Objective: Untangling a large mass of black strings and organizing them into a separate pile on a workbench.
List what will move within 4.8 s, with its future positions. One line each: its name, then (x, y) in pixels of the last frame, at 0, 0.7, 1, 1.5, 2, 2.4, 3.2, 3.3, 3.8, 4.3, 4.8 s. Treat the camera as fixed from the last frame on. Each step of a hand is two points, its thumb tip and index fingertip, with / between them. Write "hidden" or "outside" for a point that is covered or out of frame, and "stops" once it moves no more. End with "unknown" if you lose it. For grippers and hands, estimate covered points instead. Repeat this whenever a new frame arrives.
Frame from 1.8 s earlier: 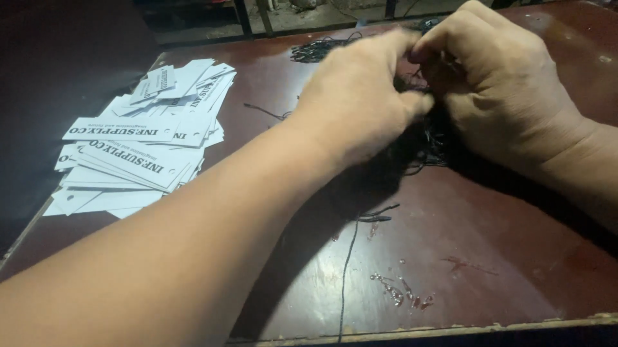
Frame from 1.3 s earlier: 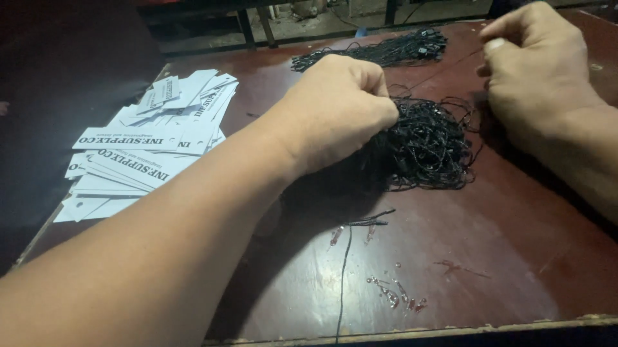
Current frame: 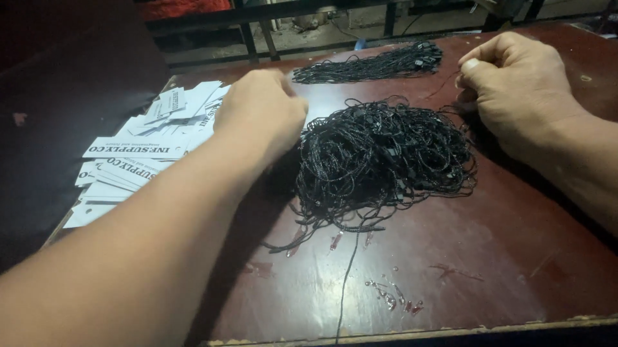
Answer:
single black tag string: (415, 103) (411, 62) (374, 80) (369, 89) (368, 87) (368, 88) (375, 90) (375, 90) (377, 82) hidden hidden
left hand: (296, 106)/(297, 107) (353, 62)/(354, 70) (306, 85)/(304, 96) (295, 72)/(295, 63) (244, 65)/(242, 71) (265, 54)/(257, 72) (324, 91)/(308, 97) (323, 91)/(310, 95) (325, 90)/(301, 83) (327, 84)/(302, 75) (298, 71)/(305, 79)
right hand: (469, 73)/(461, 69) (465, 65)/(467, 54) (452, 73)/(444, 78) (434, 86)/(430, 91) (438, 82)/(433, 83) (443, 88)/(433, 87) (464, 89)/(443, 88) (466, 90)/(442, 86) (434, 96)/(432, 91) (424, 80)/(432, 100) (432, 91)/(425, 85)

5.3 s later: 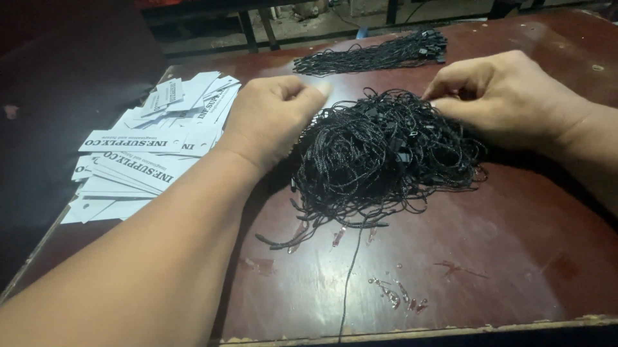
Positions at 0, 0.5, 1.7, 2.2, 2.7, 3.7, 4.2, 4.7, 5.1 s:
tangled mass of black strings: (383, 154) (384, 153) (386, 152) (384, 150) (383, 150) (369, 152) (397, 163) (401, 157) (397, 156)
left hand: (326, 86)/(320, 115) (322, 103)/(319, 119) (320, 101)/(319, 113) (319, 102)/(317, 115) (321, 102)/(319, 115) (316, 104)/(320, 114) (426, 143)/(401, 130) (426, 118)/(396, 127) (407, 107)/(402, 114)
right hand: (433, 109)/(426, 108) (436, 116)/(434, 119) (456, 77)/(450, 79) (463, 71)/(462, 79) (472, 69)/(461, 58) (404, 113)/(420, 110) (426, 82)/(427, 83) (445, 72)/(444, 80) (438, 81)/(429, 76)

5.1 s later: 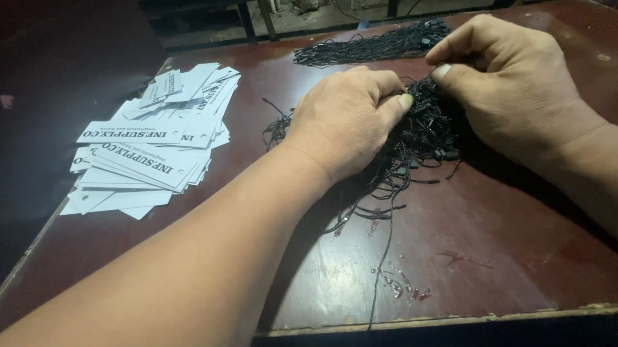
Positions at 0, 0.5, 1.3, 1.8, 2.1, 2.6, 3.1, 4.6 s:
tangled mass of black strings: (398, 143) (397, 141) (387, 139) (387, 139) (387, 139) (387, 139) (387, 139) (385, 144)
single black tag string: hidden hidden (433, 72) (412, 55) (404, 75) (409, 55) (375, 81) (390, 50)
left hand: (408, 95)/(402, 103) (404, 96)/(406, 97) (435, 92)/(426, 92) (375, 54)/(376, 64) (364, 21)/(369, 63) (358, 49)/(352, 69) (347, 53)/(344, 66) (310, 55)/(310, 37)
right hand: (439, 68)/(430, 63) (441, 71)/(428, 63) (445, 55)/(444, 58) (453, 51)/(454, 65) (452, 54)/(445, 69) (456, 51)/(454, 70) (419, 85)/(417, 96) (477, 49)/(464, 46)

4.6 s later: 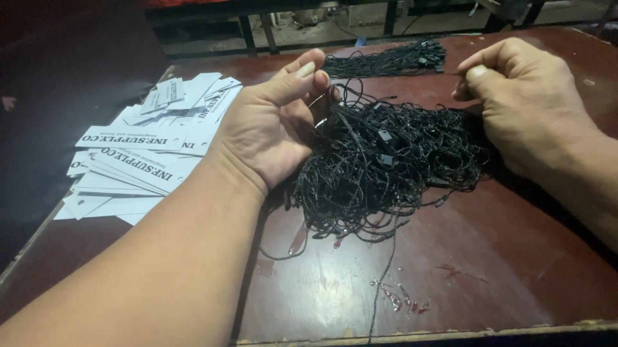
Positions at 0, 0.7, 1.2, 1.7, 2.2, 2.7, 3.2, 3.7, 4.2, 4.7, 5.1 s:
single black tag string: (391, 71) (388, 68) (398, 77) (380, 70) (313, 88) (333, 98) (333, 98) (333, 98) (333, 98) (333, 98) (331, 106)
left hand: (315, 74)/(315, 56) (293, 60)/(284, 58) (302, 95)/(313, 90) (305, 62)/(300, 71) (263, 90)/(273, 78) (302, 110)/(316, 114) (298, 117)/(321, 122) (297, 118)/(317, 120) (302, 123)/(319, 118) (302, 132)/(322, 126) (303, 129)/(322, 124)
right hand: (473, 74)/(461, 71) (484, 59)/(475, 70) (500, 52)/(494, 57) (449, 64)/(451, 70) (453, 76)/(450, 69) (389, 95)/(380, 84) (373, 76)/(339, 76) (399, 108)/(383, 106) (393, 104)/(378, 100) (360, 84)/(332, 72) (370, 95)/(338, 100)

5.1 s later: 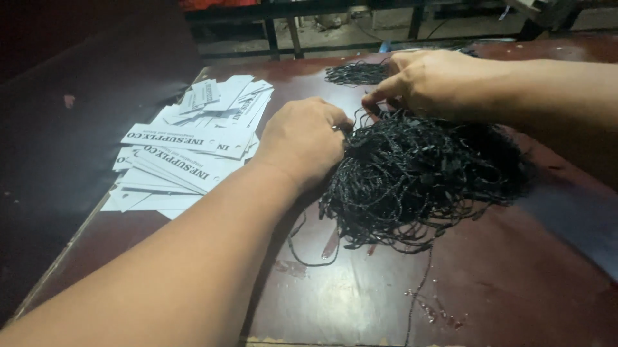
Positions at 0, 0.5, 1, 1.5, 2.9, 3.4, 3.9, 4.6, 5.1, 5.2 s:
tangled mass of black strings: (420, 175) (420, 175) (420, 175) (420, 175) (420, 175) (415, 172) (423, 168) (434, 157) (427, 164) (436, 162)
single black tag string: (362, 112) (402, 110) (420, 109) (417, 107) hidden hidden hidden hidden hidden hidden
left hand: (333, 134)/(352, 129) (330, 134)/(346, 130) (330, 122)/(343, 102) (340, 127)/(357, 123) (339, 72)/(328, 69) (381, 131)/(372, 137) (401, 149)/(366, 135) (415, 115)/(391, 76) (421, 146)/(417, 132) (429, 147)/(410, 136)
right hand: (400, 101)/(367, 105) (467, 97)/(442, 98) (497, 94)/(492, 76) (497, 95)/(470, 90) (509, 85)/(497, 86) (488, 136)/(485, 136) (509, 155)/(500, 148) (542, 100)/(533, 91) (431, 145)/(435, 124) (444, 138)/(448, 131)

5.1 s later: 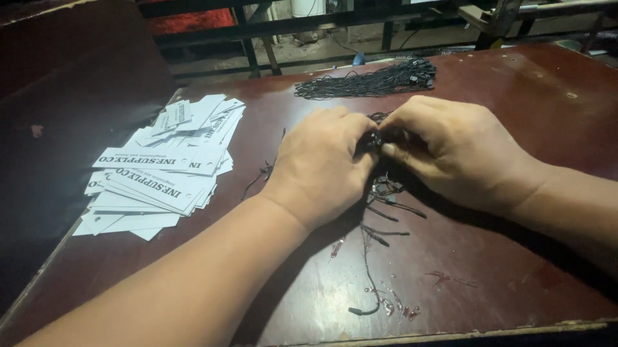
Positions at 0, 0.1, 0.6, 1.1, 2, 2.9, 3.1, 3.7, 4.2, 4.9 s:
tangled mass of black strings: (375, 169) (382, 166) (381, 165) (376, 156) (380, 167) stops
single black tag string: hidden hidden hidden (396, 110) (401, 106) (386, 110) (381, 102) (376, 112) (382, 97) (370, 102)
left hand: (375, 153)/(372, 140) (383, 153)/(366, 144) (378, 144)/(364, 144) (357, 131)/(359, 118) (402, 122)/(382, 52) (319, 110)/(315, 128) (307, 106)/(309, 122) (341, 105)/(337, 124) (347, 99)/(349, 108) (302, 107)/(306, 116)
right hand: (385, 151)/(386, 132) (397, 144)/(399, 137) (395, 147)/(397, 146) (425, 108)/(425, 113) (429, 111)/(423, 102) (449, 107)/(442, 98) (453, 102)/(449, 99) (409, 120)/(403, 121) (412, 108)/(407, 113) (438, 91)/(436, 96)

